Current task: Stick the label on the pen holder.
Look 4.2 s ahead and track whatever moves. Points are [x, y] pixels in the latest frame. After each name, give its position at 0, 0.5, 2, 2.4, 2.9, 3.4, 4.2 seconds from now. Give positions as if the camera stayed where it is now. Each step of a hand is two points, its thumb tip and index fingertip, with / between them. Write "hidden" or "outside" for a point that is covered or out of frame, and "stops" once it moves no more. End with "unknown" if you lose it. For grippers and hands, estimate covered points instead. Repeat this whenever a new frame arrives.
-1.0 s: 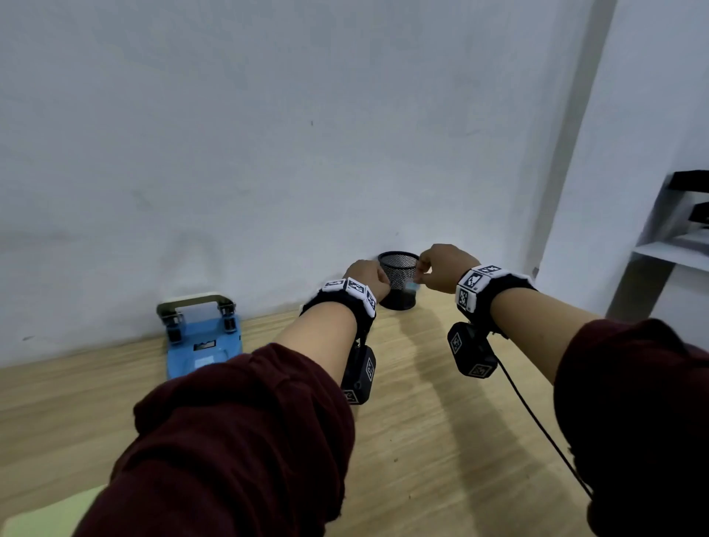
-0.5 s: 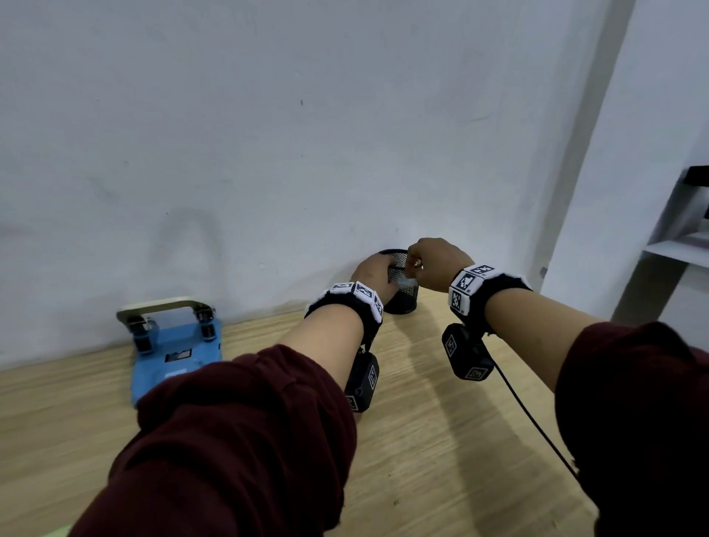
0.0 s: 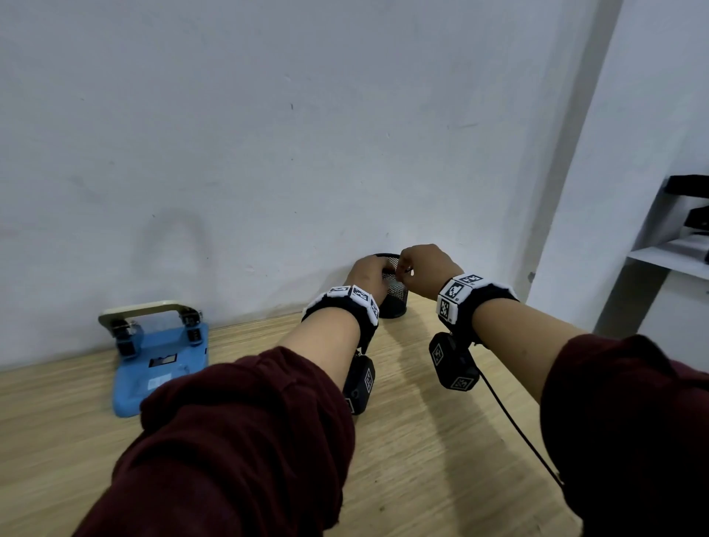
right hand: [402, 277]/[397, 279] [400, 277]/[399, 277] [405, 288]/[401, 270] [403, 276]/[398, 271] [406, 278]/[398, 272] [420, 272]/[400, 271] [406, 277]/[399, 271]

